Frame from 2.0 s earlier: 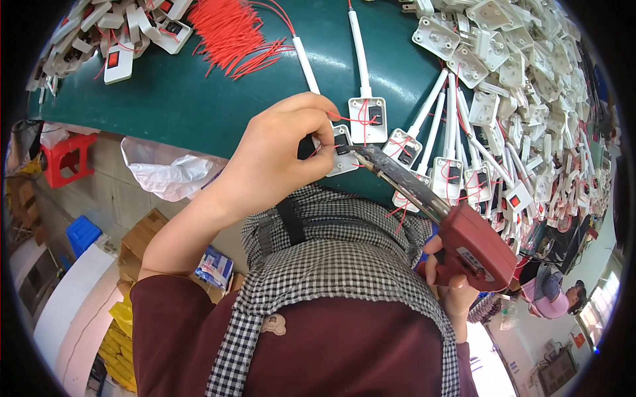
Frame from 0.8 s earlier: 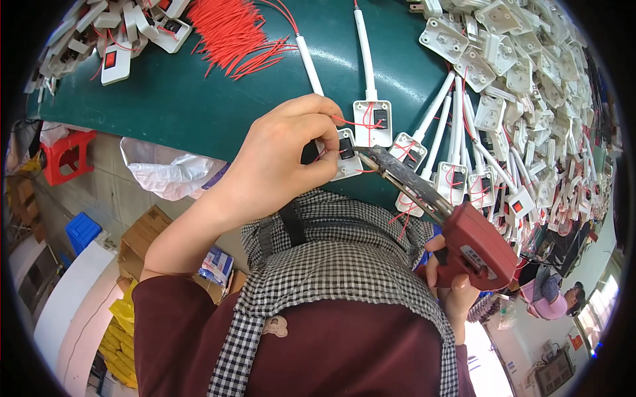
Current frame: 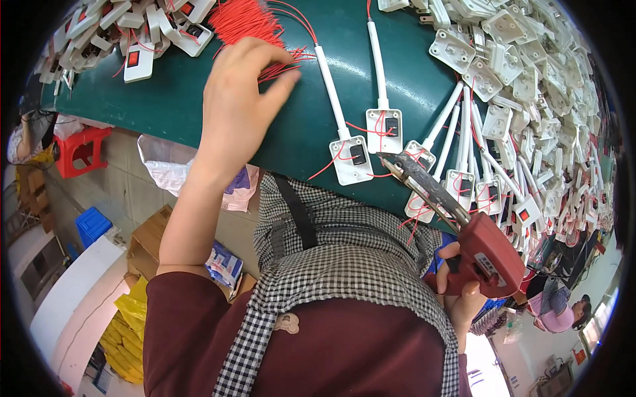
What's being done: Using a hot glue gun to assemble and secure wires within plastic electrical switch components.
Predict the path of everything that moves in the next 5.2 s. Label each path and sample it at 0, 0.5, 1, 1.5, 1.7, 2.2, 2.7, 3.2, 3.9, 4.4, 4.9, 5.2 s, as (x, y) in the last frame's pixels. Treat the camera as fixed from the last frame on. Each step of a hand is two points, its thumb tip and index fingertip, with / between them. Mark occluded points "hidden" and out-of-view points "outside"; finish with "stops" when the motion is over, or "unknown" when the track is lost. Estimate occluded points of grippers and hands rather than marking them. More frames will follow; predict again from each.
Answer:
red soldering/glue gun: (480, 243) (482, 245) (474, 249) (470, 244) (469, 244) (480, 246) (511, 258) (521, 276) (538, 243) (518, 245) (501, 279) (497, 275)
white switch with stem and red wires: (351, 159) (351, 159) (351, 159) (351, 159) (351, 159) (351, 159) (351, 159) (367, 103) hidden hidden hidden hidden
short red wire: hidden (277, 55) (339, 165) (338, 165) (338, 165) (336, 167) (330, 169) hidden hidden hidden hidden hidden
bunch of white wired switches: (447, 174) (447, 174) (447, 174) (447, 174) (447, 174) (447, 174) (447, 174) (447, 174) (467, 185) (468, 193) (473, 211) (474, 217)
left hand: (295, 75)/(289, 68) (283, 69)/(283, 62) (332, 163)/(338, 155) (331, 162)/(336, 156) (332, 164)/(335, 158) (333, 168)/(336, 160) (318, 127)/(336, 115) (349, 63)/(378, 60) (430, 133)/(473, 152) (440, 131)/(482, 152) (435, 151)/(469, 158) (431, 147)/(472, 163)
right hand: (476, 289)/(457, 234) (477, 291)/(458, 235) (468, 292)/(451, 236) (463, 290)/(445, 240) (461, 288)/(444, 240) (474, 291)/(458, 232) (501, 297)/(490, 242) (512, 309)/(513, 259) (542, 265)/(532, 221) (524, 265)/(507, 226) (506, 297)/(499, 249) (501, 298)/(494, 244)

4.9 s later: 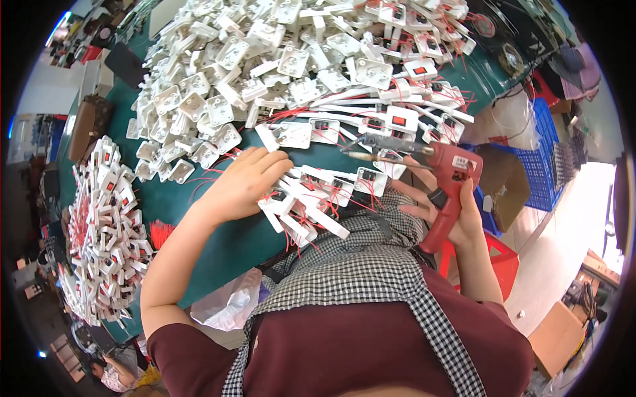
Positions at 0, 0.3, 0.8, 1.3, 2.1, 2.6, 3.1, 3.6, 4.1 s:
red soldering/glue gun: (450, 169) (437, 174) (448, 166) (422, 150) (483, 154) (499, 166) (517, 156) (506, 139) (484, 115)
bunch of white wired switches: (306, 197) (310, 199) (310, 199) (329, 190) (223, 123) outside outside outside outside
left hand: (273, 190)/(289, 165) (270, 191)/(294, 164) (281, 190)/(294, 161) (300, 188)/(306, 164) (208, 122)/(195, 82) outside outside (332, 147)/(350, 93) (369, 140)/(379, 84)
right hand: (469, 175)/(422, 152) (459, 186)/(410, 156) (472, 177)/(422, 150) (444, 159)/(396, 143) (499, 166)/(472, 138) (509, 181)/(494, 159) (524, 175)/(508, 147) (518, 155)/(497, 120) (501, 128)/(473, 100)

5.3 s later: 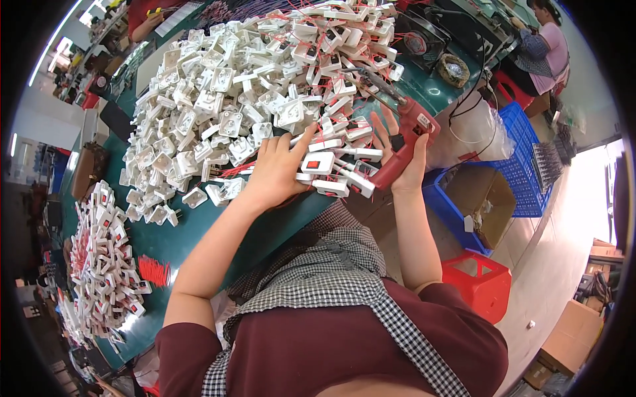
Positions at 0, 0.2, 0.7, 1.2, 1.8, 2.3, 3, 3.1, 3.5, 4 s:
red soldering/glue gun: (413, 122) (417, 123) (415, 114) (408, 97) (470, 74) (498, 164) (484, 162) (467, 151) (397, 128) (370, 124)
bunch of white wired switches: (330, 161) (330, 156) (333, 161) (333, 158) (275, 80) (337, 14) (290, 30) (290, 30) hidden hidden
left hand: (307, 186)/(310, 123) (298, 180)/(308, 119) (299, 181)/(314, 131) (305, 177)/(313, 130) (249, 117)/(232, 67) (298, 14)/outside (187, 86)/(176, 55) (150, 161)/(131, 137) (78, 284)/(72, 279) (86, 287)/(87, 296)
right hand: (429, 134)/(399, 106) (432, 137)/(404, 109) (429, 126)/(409, 100) (420, 108)/(393, 85) (489, 101)/(466, 60) (506, 179)/(489, 159) (501, 168)/(490, 137) (482, 159)/(474, 129) (407, 126)/(387, 110) (372, 129)/(363, 124)

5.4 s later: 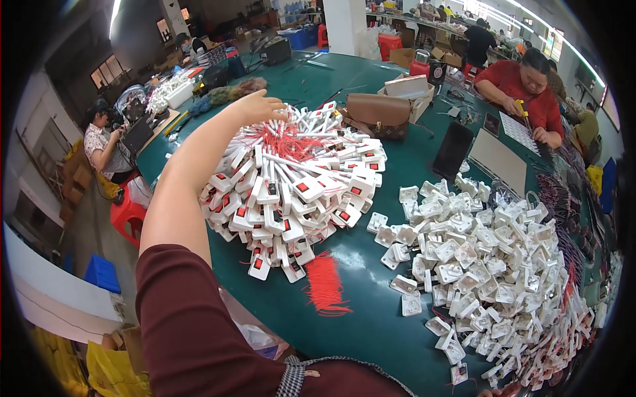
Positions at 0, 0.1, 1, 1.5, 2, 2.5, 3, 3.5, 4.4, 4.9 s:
red soldering/glue gun: (509, 391) (509, 391) (507, 393) (504, 389) (501, 390) (504, 385) (503, 384) (503, 385) (502, 391) outside
small bunch of white stemmed switches: (260, 121) (259, 120) (259, 102) (240, 94) (268, 126) (401, 305) (405, 317) (396, 326) (375, 316) (375, 316)
white switch with stem and red wires: (459, 372) (459, 372) (459, 372) (459, 372) (459, 372) (459, 372) (459, 372) (459, 372) (459, 372) (472, 376)
left hand: (262, 118)/(288, 120) (260, 115)/(285, 117) (251, 101)/(253, 102) (224, 102)/(227, 95) (280, 104)/(280, 111) (417, 299)/(416, 288) (422, 298)/(424, 294) (413, 289)/(413, 290) (437, 346)/(445, 339) (464, 367)/(471, 366)
right hand: outside/(505, 395) outside/(505, 395) outside/(506, 393) outside/(509, 379) (499, 396)/(503, 380) (501, 394)/(498, 379) (499, 395)/(495, 381) (500, 396)/(497, 380) outside/(498, 384) outside

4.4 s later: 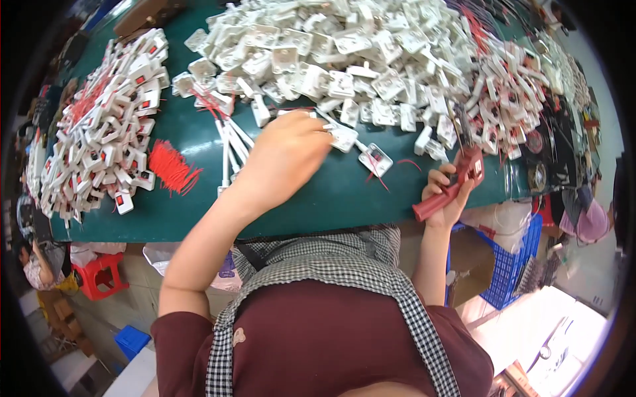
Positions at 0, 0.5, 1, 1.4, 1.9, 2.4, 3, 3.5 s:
red soldering/glue gun: (467, 169) (483, 191) (506, 228) (505, 231) (511, 221) (511, 211) (515, 198) (511, 195)
white switch with stem and red wires: (375, 159) (394, 159) (445, 108) (476, 75) (502, 46) (505, 47) hidden hidden
left hand: (313, 144)/(317, 131) (372, 152)/(382, 147) (474, 4)/(486, 5) (496, 21)/(505, 22) (496, 34)/(506, 36) (495, 31)/(505, 33) (501, 24)/(509, 25) (521, 51)/(524, 55)
right hand: (474, 183)/(455, 162) (488, 211)/(476, 178) (503, 246)/(502, 214) (502, 250)/(497, 229) (508, 237)/(503, 215) (511, 229)/(505, 207) (513, 214)/(512, 191) (509, 211)/(508, 182)

